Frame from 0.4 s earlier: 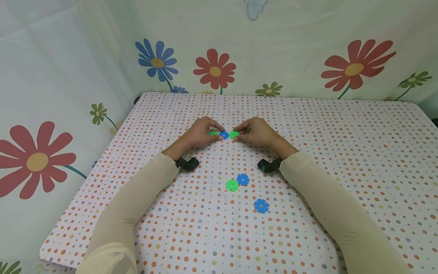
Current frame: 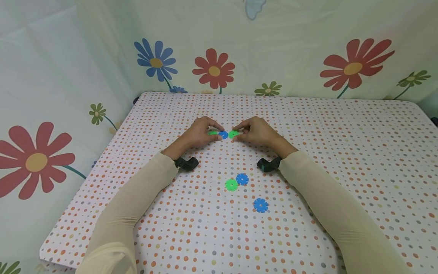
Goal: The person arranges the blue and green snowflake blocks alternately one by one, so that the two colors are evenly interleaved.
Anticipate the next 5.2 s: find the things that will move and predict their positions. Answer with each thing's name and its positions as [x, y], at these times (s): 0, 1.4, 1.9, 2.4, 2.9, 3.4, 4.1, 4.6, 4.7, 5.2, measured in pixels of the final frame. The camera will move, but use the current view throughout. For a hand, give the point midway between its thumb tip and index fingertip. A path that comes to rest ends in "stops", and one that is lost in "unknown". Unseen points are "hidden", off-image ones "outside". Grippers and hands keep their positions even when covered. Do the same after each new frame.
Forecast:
left hand: [233, 134] [233, 134] [233, 133] [233, 133] [234, 133] [240, 131] [244, 133] stops
right hand: [243, 134] [243, 134] [243, 134] [243, 134] [243, 134] [244, 134] [250, 145] [252, 176] [252, 177] [251, 181]

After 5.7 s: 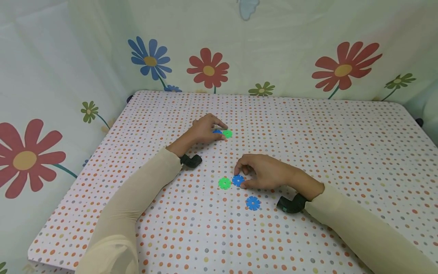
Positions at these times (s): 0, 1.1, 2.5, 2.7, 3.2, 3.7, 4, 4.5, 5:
blue snowflake block: [237, 180] [238, 183] [238, 183] [238, 183] [237, 183] [237, 182] [238, 174] [240, 158] [241, 151]
right hand: [248, 181] [248, 182] [247, 184] [247, 184] [248, 184] [249, 181] [249, 173] [251, 157] [253, 150]

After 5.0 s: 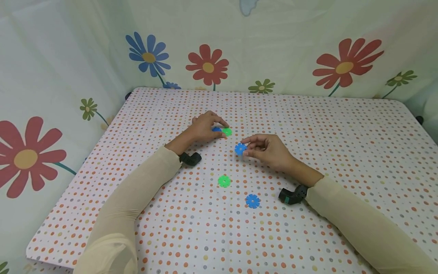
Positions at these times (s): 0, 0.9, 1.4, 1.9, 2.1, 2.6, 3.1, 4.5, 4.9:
blue snowflake block: [241, 149] [240, 127] [238, 131] stops
left hand: [236, 131] [236, 131] [237, 131] [236, 131] [237, 131] [237, 131] [237, 131] [247, 130] [246, 131]
right hand: [253, 148] [250, 126] [248, 129] [248, 130] [248, 131] [247, 134] [247, 132] [245, 147] [235, 173]

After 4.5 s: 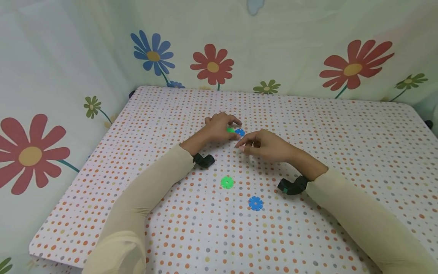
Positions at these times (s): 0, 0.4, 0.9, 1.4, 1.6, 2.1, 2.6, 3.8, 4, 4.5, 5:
green snowflake block: [227, 182] [227, 182] [227, 183] [227, 182] [227, 181] [228, 182] [227, 182] [231, 181] [231, 177] [236, 170] [236, 169]
right hand: [249, 148] [239, 174] [233, 186] [234, 183] [235, 183] [236, 184] [237, 184] [240, 183] [242, 178] [245, 172] [244, 170]

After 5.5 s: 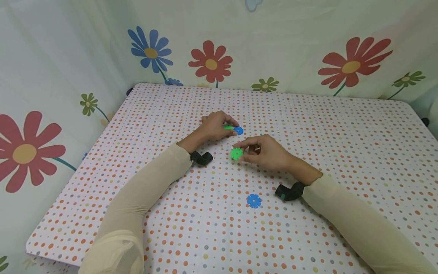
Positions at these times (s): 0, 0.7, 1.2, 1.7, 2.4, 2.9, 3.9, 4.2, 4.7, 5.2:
green snowflake block: [237, 154] [248, 128] stops
left hand: [248, 130] [247, 130] [247, 130] [247, 130] [247, 129] [247, 130] [254, 128] [258, 130] stops
right hand: [246, 154] [258, 127] [259, 129] [259, 130] [258, 131] [259, 130] [259, 127] [261, 137] [264, 159] [268, 183]

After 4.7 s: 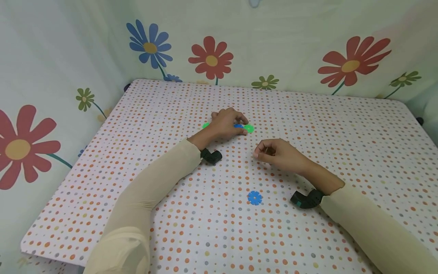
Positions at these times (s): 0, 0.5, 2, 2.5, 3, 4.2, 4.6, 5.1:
right hand: [265, 157] [269, 181] [263, 197] [263, 198] [264, 198] [263, 202] stops

